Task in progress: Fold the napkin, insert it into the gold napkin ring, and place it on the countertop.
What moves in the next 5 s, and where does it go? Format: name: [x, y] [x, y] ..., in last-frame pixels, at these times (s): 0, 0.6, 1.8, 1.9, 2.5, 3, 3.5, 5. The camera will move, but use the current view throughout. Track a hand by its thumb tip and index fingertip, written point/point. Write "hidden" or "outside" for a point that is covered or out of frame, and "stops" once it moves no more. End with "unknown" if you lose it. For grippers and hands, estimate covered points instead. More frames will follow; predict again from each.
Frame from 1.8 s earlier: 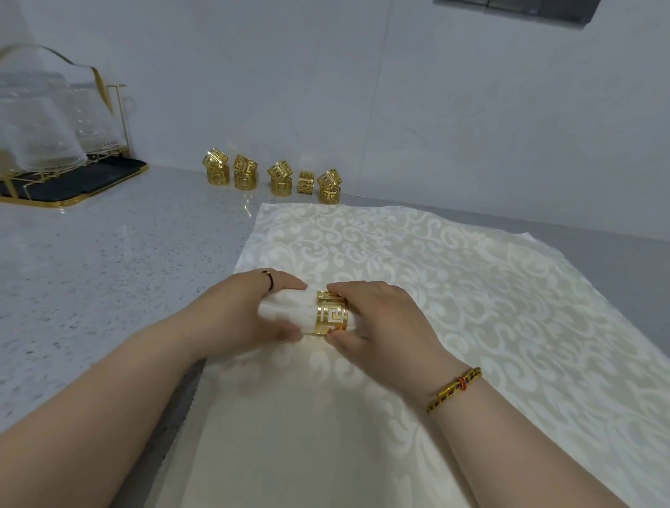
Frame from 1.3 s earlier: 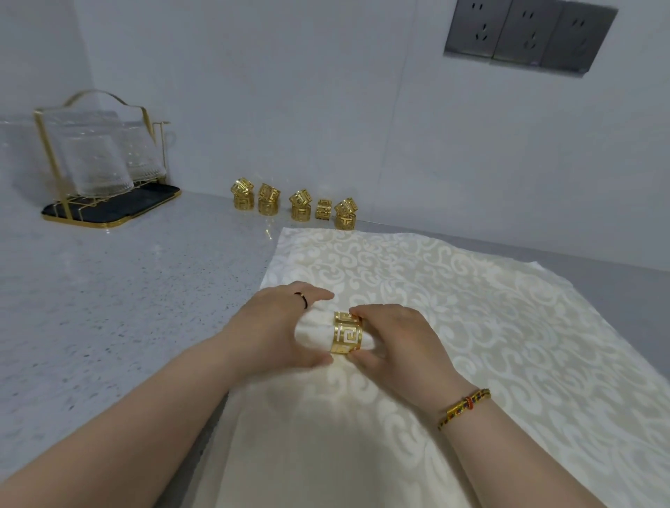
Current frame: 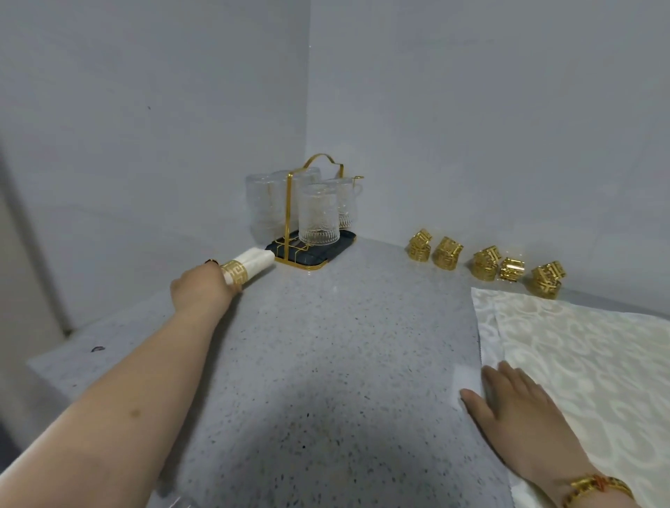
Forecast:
rolled cream napkin: [241, 269] [232, 254] [250, 275] [250, 275] [250, 275] [250, 275] [250, 275] hidden
gold napkin ring: [234, 273] [226, 258] [239, 269] [239, 269] [239, 269] [239, 269] [239, 269] hidden
cream patterned napkin: [597, 377] [597, 377] [597, 377] [597, 377] [597, 377] outside outside [647, 473]
left hand: [231, 281]/[216, 276] [224, 267]/[204, 254] outside outside outside outside outside [500, 338]/[508, 335]
right hand: [460, 376]/[476, 347] [449, 364]/[470, 333] [560, 418]/[545, 391] [612, 478]/[597, 451] outside unknown

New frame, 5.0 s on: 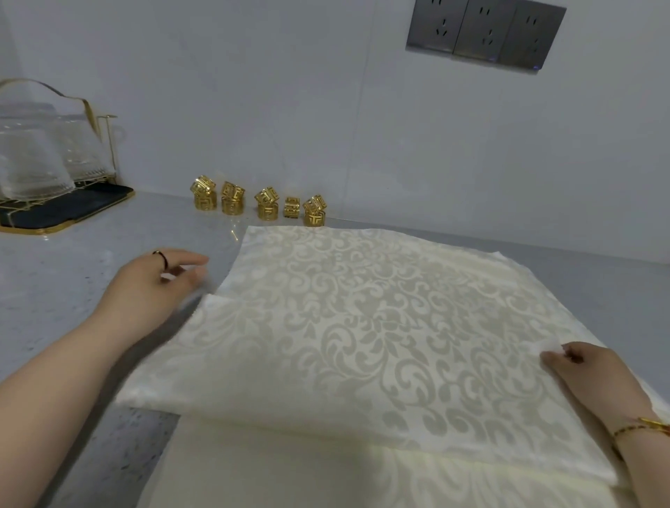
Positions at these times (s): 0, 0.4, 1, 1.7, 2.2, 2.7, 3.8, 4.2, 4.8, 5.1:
cream patterned napkin: [372, 340] [376, 338] [377, 341] [368, 338] [362, 342] [362, 338] [367, 339] [366, 340] [374, 358] [383, 354]
left hand: [204, 261]/[216, 257] [343, 416]/[362, 356] [304, 405]/[330, 338] [256, 334]/[256, 298] [262, 344]/[265, 293] [265, 333]/[265, 293] [264, 366]/[295, 313] [260, 367]/[294, 316] [251, 348]/[253, 256] [218, 374]/[240, 348]
right hand: [539, 351]/[555, 367] [539, 346]/[553, 345] [387, 429]/[378, 349] [394, 322]/[392, 322] [379, 334]/[383, 330] [381, 324]/[382, 317] [393, 274]/[396, 261] [403, 259]/[400, 261] [412, 365]/[404, 368] [407, 413]/[403, 426]

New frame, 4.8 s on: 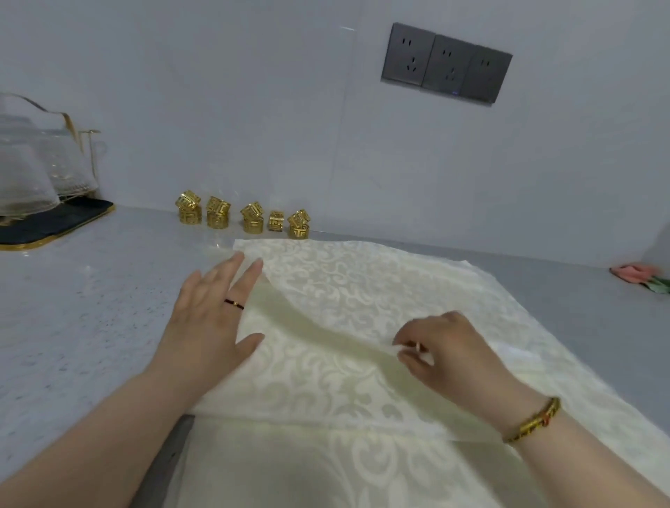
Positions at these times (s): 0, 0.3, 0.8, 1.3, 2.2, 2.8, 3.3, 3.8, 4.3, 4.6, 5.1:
cream patterned napkin: [361, 361] [377, 362] [385, 383] [385, 380] [364, 382] [389, 377] [375, 379] [376, 377] [373, 386] [356, 393] [405, 371]
left hand: [252, 354]/[254, 267] [221, 380]/[242, 354] [232, 412]/[233, 423] [338, 322]/[334, 287] [299, 322]/[290, 296] [252, 326]/[237, 297] [227, 315]/[224, 311] [211, 318]/[211, 325] [182, 337]/[160, 336] [252, 263]/[254, 276] [394, 272]/[418, 304]
right hand: [401, 359]/[394, 362] [399, 402]/[395, 413] [451, 422]/[435, 430] [459, 434]/[444, 437] [396, 348]/[410, 321] [314, 363]/[324, 315] [289, 427]/[282, 361] [311, 378]/[302, 356] [288, 390]/[268, 380] [311, 317]/[299, 316] [419, 315]/[428, 322]

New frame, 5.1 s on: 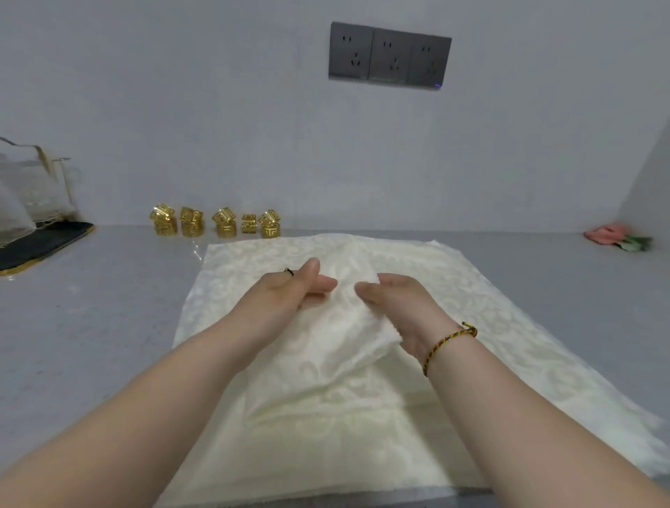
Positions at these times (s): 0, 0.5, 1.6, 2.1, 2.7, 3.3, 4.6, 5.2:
cream patterned napkin: [335, 340] [398, 346] [392, 353] [387, 357] [382, 359] [375, 357] [322, 301] [320, 397]
left hand: [315, 253]/[340, 279] [360, 398]/[358, 329] [336, 399]/[373, 356] [319, 415]/[358, 346] unknown
right hand: [353, 290]/[356, 295] [453, 326]/[478, 332] [451, 313]/[454, 282] [393, 366]/[388, 331] [352, 326]/[353, 304] [328, 307]/[325, 308] [359, 172]/[343, 170] [342, 329]/[348, 301]

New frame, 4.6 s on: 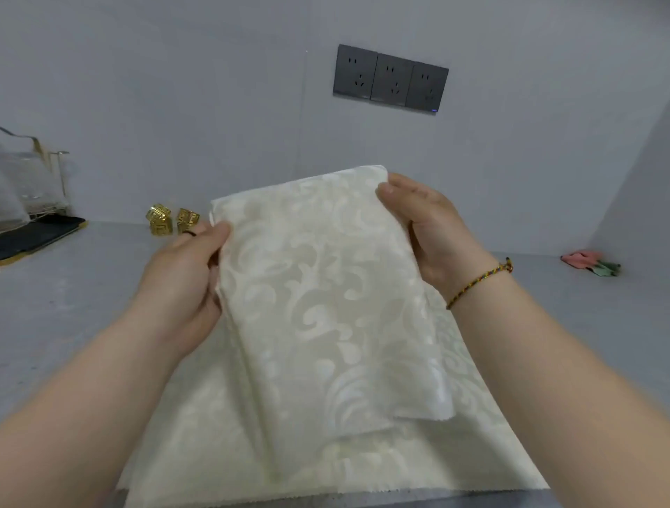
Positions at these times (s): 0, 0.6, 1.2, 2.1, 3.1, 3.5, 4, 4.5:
cream patterned napkin: [330, 309] [316, 402] [314, 412] [294, 426] [286, 413] [288, 396] [290, 394] [289, 390]
left hand: [231, 226]/[245, 229] [238, 343]/[243, 299] [238, 490]/[268, 481] [205, 469]/[230, 450] outside/[225, 490] [225, 421]/[192, 477] [247, 429]/[254, 438] [245, 433]/[238, 441]
right hand: [370, 191]/[357, 189] [340, 337]/[346, 311] [371, 470]/[357, 382] [364, 481]/[361, 416] [361, 466]/[344, 455] [355, 415]/[381, 441] [349, 416]/[345, 428] [356, 451]/[348, 428]

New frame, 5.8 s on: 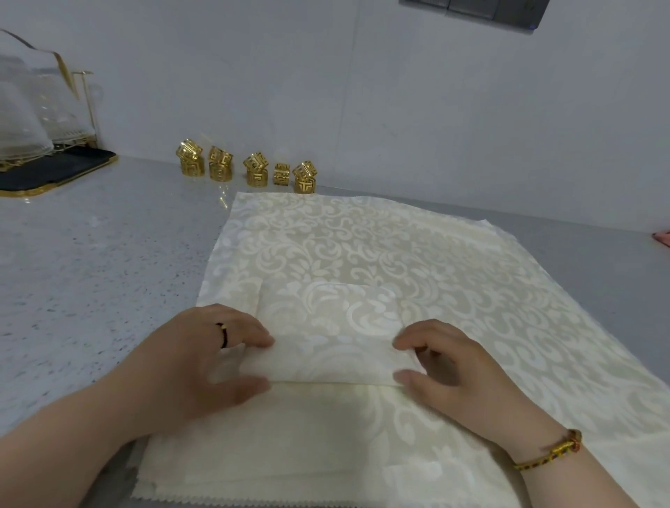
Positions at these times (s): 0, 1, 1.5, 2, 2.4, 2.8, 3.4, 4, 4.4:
cream patterned napkin: [330, 340] [326, 308] [328, 313] [322, 320] [324, 317] [323, 319] [317, 320] [313, 300] [220, 266]
left hand: [276, 377]/[295, 334] [289, 296]/[299, 288] [295, 312]/[288, 314] [284, 281]/[284, 271] [305, 333]/[323, 277] [298, 324]/[323, 284] [311, 333]/[321, 298] [349, 299]/[347, 282] [280, 247]/[278, 231]
right hand: [397, 378]/[384, 355] [379, 308]/[366, 303] [372, 330]/[352, 310] [364, 299]/[368, 294] [358, 301]/[369, 298] [368, 326]/[360, 326] [359, 327]/[360, 308] [346, 305]/[350, 291] [352, 260]/[347, 266]

